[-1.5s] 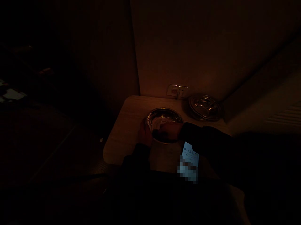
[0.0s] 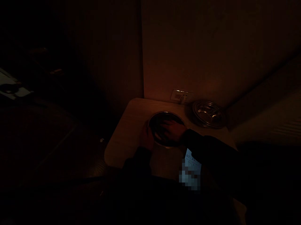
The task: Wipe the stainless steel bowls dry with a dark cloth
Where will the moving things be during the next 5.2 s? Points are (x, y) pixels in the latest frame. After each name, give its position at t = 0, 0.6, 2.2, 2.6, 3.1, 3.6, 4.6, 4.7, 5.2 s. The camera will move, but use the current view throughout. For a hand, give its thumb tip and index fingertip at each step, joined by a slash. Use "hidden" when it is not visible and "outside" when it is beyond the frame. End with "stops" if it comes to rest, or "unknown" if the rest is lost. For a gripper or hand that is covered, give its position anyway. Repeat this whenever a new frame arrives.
dark cloth: (163, 132) (160, 127) hidden (161, 127) (160, 135) (165, 128) (162, 126) (159, 129) (158, 136)

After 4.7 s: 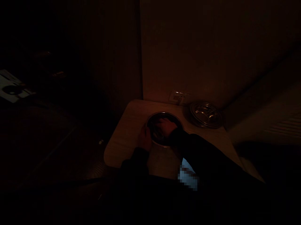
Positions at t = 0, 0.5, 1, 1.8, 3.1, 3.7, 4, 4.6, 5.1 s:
dark cloth: (158, 129) (157, 136) (157, 135) (157, 131) (161, 142) (157, 135) (160, 141) (157, 137) (161, 127)
right hand: (158, 129)/(155, 127) (160, 136)/(155, 132) (158, 135)/(153, 134) (158, 131)/(154, 129) (161, 140)/(155, 138) (159, 135)/(154, 132) (161, 140)/(155, 138) (158, 136)/(153, 132) (159, 129)/(158, 124)

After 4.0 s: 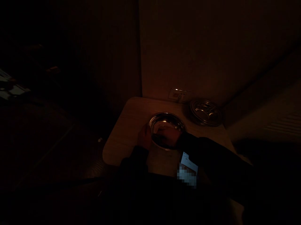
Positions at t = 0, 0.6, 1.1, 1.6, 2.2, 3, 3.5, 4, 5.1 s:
dark cloth: (160, 139) (157, 135) (161, 125) (161, 139) (161, 139) (154, 133) (152, 131) (155, 136) (158, 138)
right hand: (161, 138)/(155, 136) (157, 134)/(153, 130) (159, 127)/(158, 122) (164, 140)/(160, 137) (162, 139)/(157, 136) (154, 133)/(151, 129) (153, 131)/(149, 127) (157, 137)/(152, 133) (159, 138)/(154, 135)

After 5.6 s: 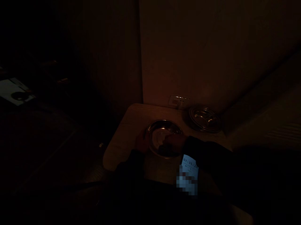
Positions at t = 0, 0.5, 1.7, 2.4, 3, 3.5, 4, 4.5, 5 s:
dark cloth: (166, 148) (152, 138) (155, 140) (156, 144) (155, 134) (163, 148) (164, 136) (156, 135) (163, 134)
left hand: (147, 131)/(150, 128) (145, 134)/(145, 128) (149, 136)/(145, 129) (146, 134)/(144, 127) (146, 135)/(145, 127) (146, 134)/(144, 128) (146, 134)/(145, 128) (144, 134)/(143, 128) (143, 133)/(142, 128)
right hand: (170, 150)/(166, 149) (154, 139)/(150, 136) (155, 142)/(153, 135) (155, 142)/(151, 139) (154, 134)/(153, 129) (162, 150)/(158, 149) (161, 135)/(161, 130) (151, 134)/(151, 129) (167, 130)/(160, 124)

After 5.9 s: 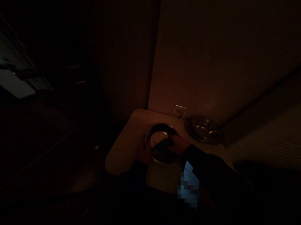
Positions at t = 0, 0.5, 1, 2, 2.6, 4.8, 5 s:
dark cloth: (163, 148) (167, 153) (166, 155) (164, 154) (158, 156) (153, 152) (165, 153)
right hand: (166, 146)/(166, 140) (172, 160)/(165, 147) (169, 163)/(159, 153) (169, 159)/(163, 152) (162, 163)/(157, 152) (155, 162)/(151, 149) (165, 164)/(159, 154)

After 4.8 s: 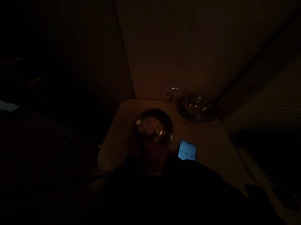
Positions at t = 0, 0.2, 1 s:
dark cloth: (143, 142) (157, 141) (151, 142)
right hand: (147, 151)/(142, 139) (158, 151)/(151, 143) (155, 152)/(148, 141)

